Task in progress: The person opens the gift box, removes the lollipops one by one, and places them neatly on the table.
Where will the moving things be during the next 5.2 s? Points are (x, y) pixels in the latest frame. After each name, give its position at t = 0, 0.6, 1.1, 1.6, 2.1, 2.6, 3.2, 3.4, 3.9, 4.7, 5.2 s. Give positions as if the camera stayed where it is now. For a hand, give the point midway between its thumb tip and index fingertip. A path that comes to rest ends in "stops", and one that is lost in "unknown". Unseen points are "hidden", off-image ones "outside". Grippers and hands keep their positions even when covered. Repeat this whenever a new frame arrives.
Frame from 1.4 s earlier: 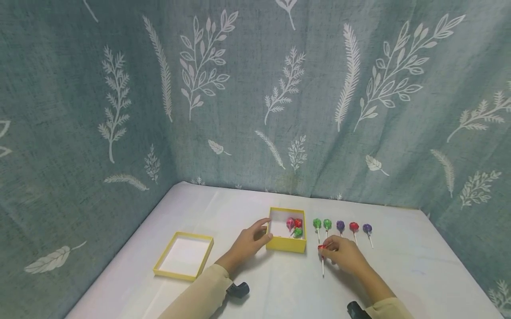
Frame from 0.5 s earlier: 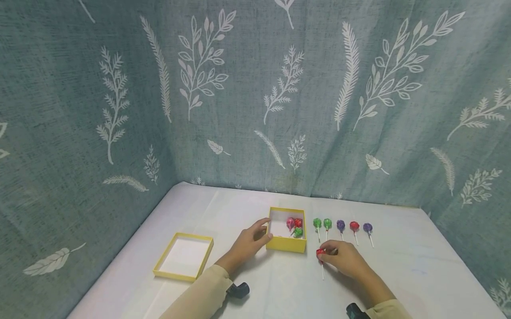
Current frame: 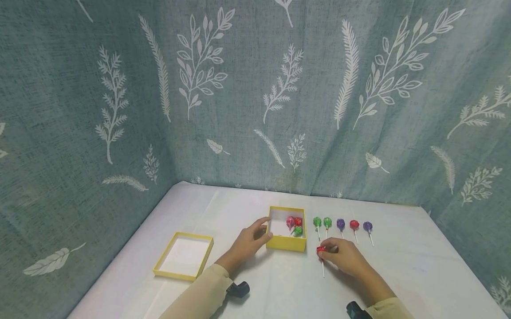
right hand: (311, 248) (308, 235) (293, 221) (283, 212) (280, 214) (281, 220) (278, 222) (279, 225) (278, 222) (277, 217) (284, 210)

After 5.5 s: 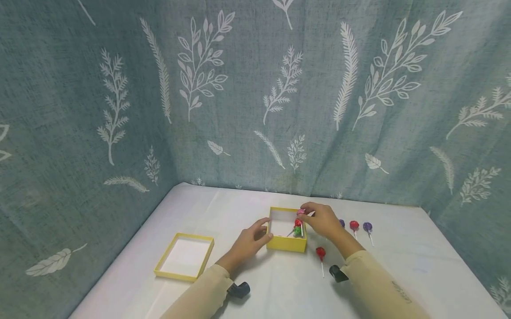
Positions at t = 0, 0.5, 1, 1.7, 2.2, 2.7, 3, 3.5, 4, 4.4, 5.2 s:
pink lollipop: (301, 214) (316, 222) (327, 231) (335, 247) (335, 252) stops
right hand: (292, 211) (307, 219) (317, 228) (326, 244) (326, 248) (326, 250) (326, 249) (326, 241) (314, 231) (300, 223) (286, 222)

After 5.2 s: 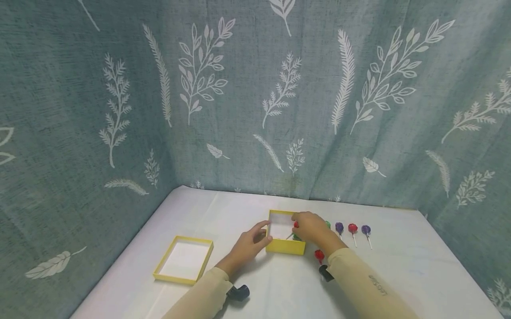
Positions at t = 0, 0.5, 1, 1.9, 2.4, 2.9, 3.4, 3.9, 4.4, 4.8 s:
red lollipop: (296, 225) (294, 226) (292, 228) (290, 227) (290, 225) (292, 220) (295, 214) (310, 218) (329, 226) (340, 236)
right hand: (285, 225) (284, 225) (283, 225) (282, 231) (282, 226) (283, 218) (286, 211) (300, 215) (318, 225) (330, 233)

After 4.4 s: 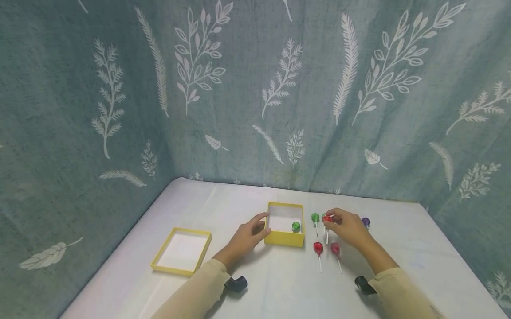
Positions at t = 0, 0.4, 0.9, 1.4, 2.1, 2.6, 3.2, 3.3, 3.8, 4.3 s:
red lollipop: (328, 220) (339, 229) (347, 237) (350, 247) stops
right hand: (317, 219) (329, 227) (337, 236) (341, 245) (339, 246) (339, 245) (325, 230) (317, 227) (293, 217) (283, 220)

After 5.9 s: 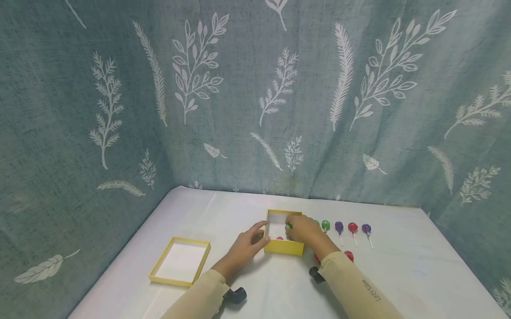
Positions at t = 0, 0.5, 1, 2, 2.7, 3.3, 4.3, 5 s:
green lollipop: (288, 227) (293, 215) (308, 214) (353, 235) (364, 252) (365, 258) stops
right hand: (279, 228) (282, 213) (298, 211) (342, 233) (352, 248) (352, 255) (351, 249) (325, 233)

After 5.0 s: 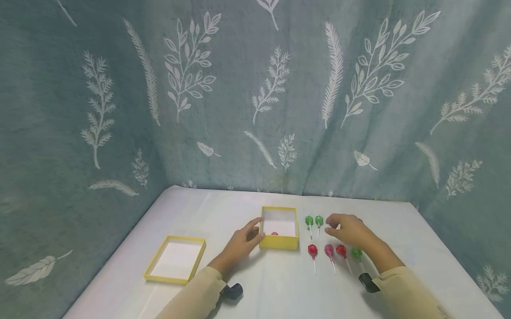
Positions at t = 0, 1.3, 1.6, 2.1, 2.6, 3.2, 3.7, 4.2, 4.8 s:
pink lollipop: (274, 234) hidden hidden hidden hidden (272, 224) (275, 213) (289, 212) (308, 217)
right hand: (319, 228) (267, 230) (265, 233) (262, 235) (262, 233) (261, 225) (263, 212) (278, 210) (296, 214)

